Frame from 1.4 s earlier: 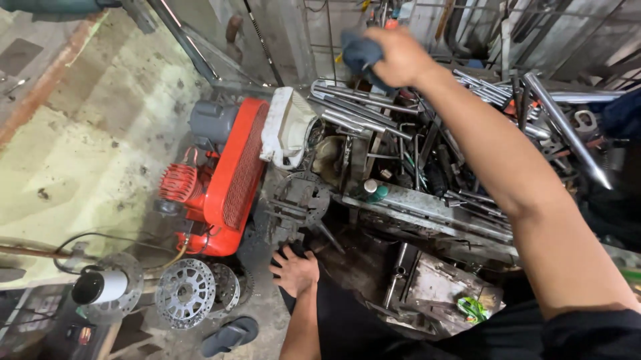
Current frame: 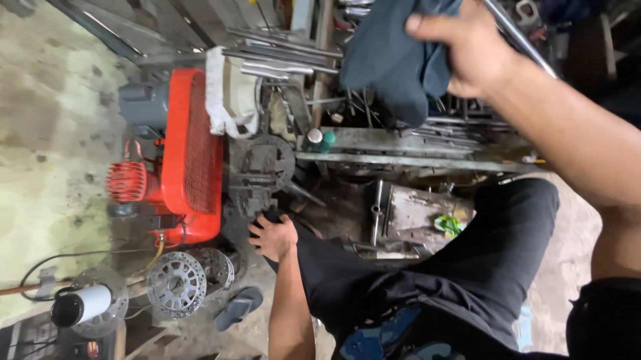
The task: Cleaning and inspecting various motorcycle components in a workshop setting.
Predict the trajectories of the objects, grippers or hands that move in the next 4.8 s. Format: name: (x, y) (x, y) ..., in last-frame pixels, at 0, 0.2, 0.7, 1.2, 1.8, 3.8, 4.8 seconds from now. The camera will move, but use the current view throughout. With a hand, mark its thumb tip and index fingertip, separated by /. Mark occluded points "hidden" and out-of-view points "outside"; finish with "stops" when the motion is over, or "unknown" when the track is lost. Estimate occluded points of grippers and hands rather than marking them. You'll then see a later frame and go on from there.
dark blue-gray cloth rag: (396, 60) (392, 112) (376, 153) stops
long thin dark steel rod: hidden hidden (475, 64) (475, 64) (476, 54) hidden outside
right hand: (413, 25)/(398, 10) (393, 116)/(389, 94) (376, 128)/(375, 86) (517, 29)/(531, 32) (469, 141)/(466, 116) unknown

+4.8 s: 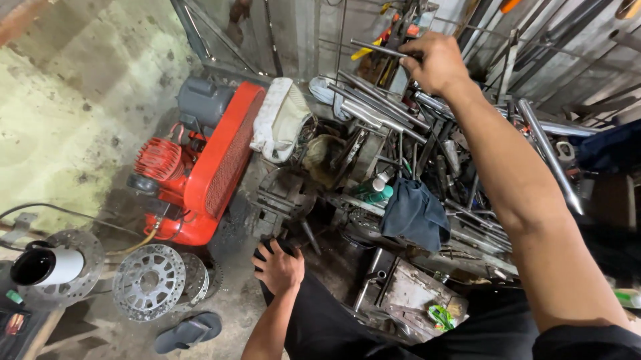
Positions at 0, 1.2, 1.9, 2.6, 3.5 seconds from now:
long thin dark steel rod: (391, 52) (393, 59) (396, 51) (417, 62) hidden
left hand: (295, 248)/(272, 241) (297, 247)/(272, 239) (299, 246)/(273, 238) (300, 245)/(277, 235) (328, 249)/(310, 233)
right hand: (404, 62)/(403, 49) (402, 71)/(409, 66) (410, 64)/(417, 55) (530, 133)/(538, 129) (412, 296)/(400, 280)

